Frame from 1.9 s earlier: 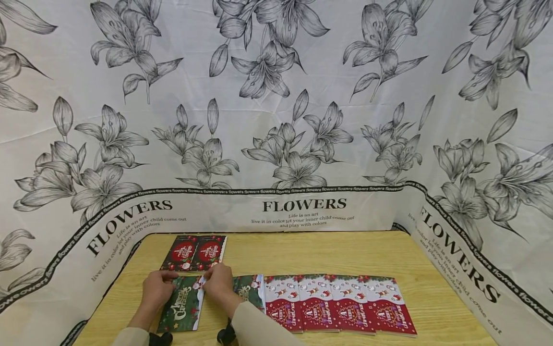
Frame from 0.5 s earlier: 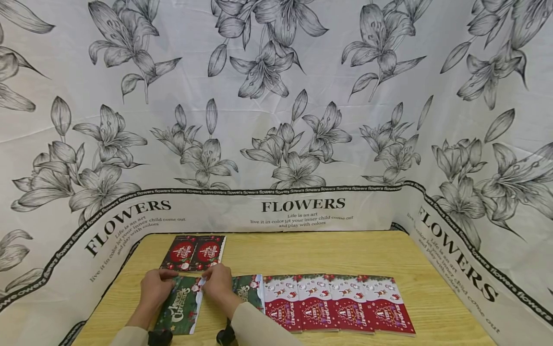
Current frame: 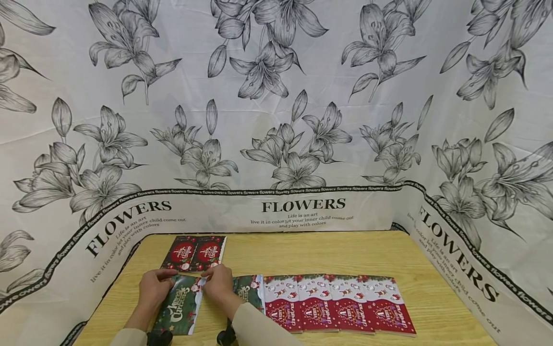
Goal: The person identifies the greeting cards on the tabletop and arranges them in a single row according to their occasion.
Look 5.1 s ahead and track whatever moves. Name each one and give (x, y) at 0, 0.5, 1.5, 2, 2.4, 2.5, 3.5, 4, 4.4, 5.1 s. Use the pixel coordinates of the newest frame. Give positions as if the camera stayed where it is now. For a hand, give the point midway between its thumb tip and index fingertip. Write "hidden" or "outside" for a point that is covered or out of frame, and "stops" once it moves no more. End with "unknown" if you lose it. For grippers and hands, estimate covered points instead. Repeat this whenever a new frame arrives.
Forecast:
green Christmas card: (180, 305) (180, 303) (182, 302) (191, 289) (200, 280) (200, 278) (201, 265) (204, 262) (212, 258) (223, 253)
left hand: (185, 276) (184, 275) (184, 274) (189, 275) (195, 279) (195, 280) (193, 270) (197, 268) (206, 263) (216, 257)
right hand: (212, 279) (210, 280) (212, 274) (222, 264) (231, 257) (233, 257) (222, 268) (225, 270) (233, 265) (243, 259)

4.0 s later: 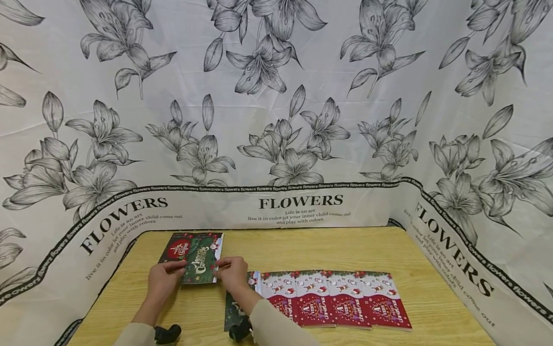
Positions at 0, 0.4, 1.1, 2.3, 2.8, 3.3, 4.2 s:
green Christmas card: (201, 259) (209, 255) (220, 250) (230, 251) stops
left hand: (194, 265) (203, 260) (214, 254) (223, 255) (226, 256) stops
right hand: (223, 267) (230, 262) (241, 256) (250, 257) stops

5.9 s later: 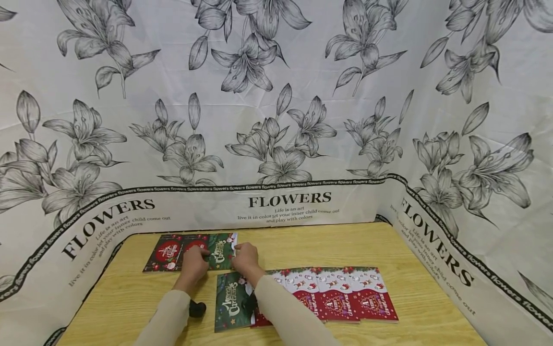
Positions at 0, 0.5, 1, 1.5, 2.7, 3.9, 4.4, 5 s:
green Christmas card: (233, 301) (233, 301) (233, 301) (233, 301) (233, 298) (234, 295) (234, 293) (237, 289)
left hand: (216, 258) (217, 256) (221, 265) (223, 274) (229, 276) (232, 271) stops
right hand: (243, 254) (241, 249) (249, 256) (255, 263) (258, 272) (259, 270) (257, 267) (260, 264)

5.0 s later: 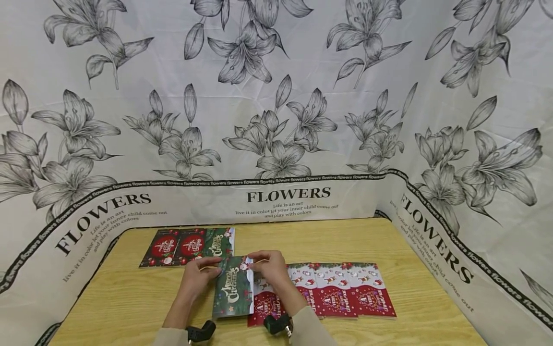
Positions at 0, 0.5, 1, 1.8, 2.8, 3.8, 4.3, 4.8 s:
green Christmas card: (234, 285) (240, 276) (245, 270) (249, 266) (244, 257) (235, 251) stops
left hand: (230, 263) (234, 265) (237, 268) (243, 273) (237, 267) (229, 261) stops
right hand: (258, 260) (266, 252) (271, 249) (277, 246) (271, 248) (258, 261) stops

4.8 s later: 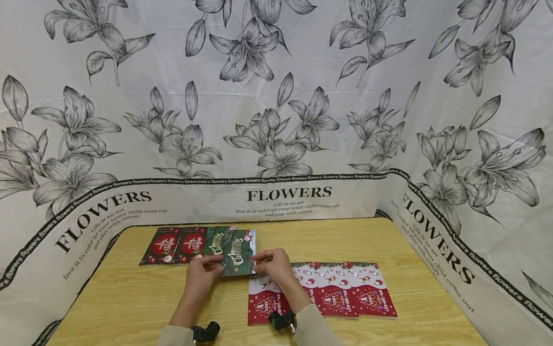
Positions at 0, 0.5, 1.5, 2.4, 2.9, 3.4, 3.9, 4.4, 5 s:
green Christmas card: (239, 252) (244, 242) (248, 241) stops
left hand: (232, 261) (239, 249) (242, 248) (242, 251) stops
right hand: (262, 262) (267, 251) (269, 249) (270, 252) stops

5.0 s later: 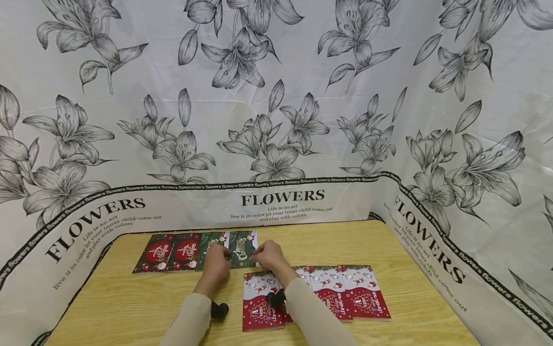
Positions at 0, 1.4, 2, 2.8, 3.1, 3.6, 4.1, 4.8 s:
left hand: (238, 257) (251, 274) (253, 275) (253, 275) (254, 276) (255, 273) stops
right hand: (261, 258) (277, 264) stops

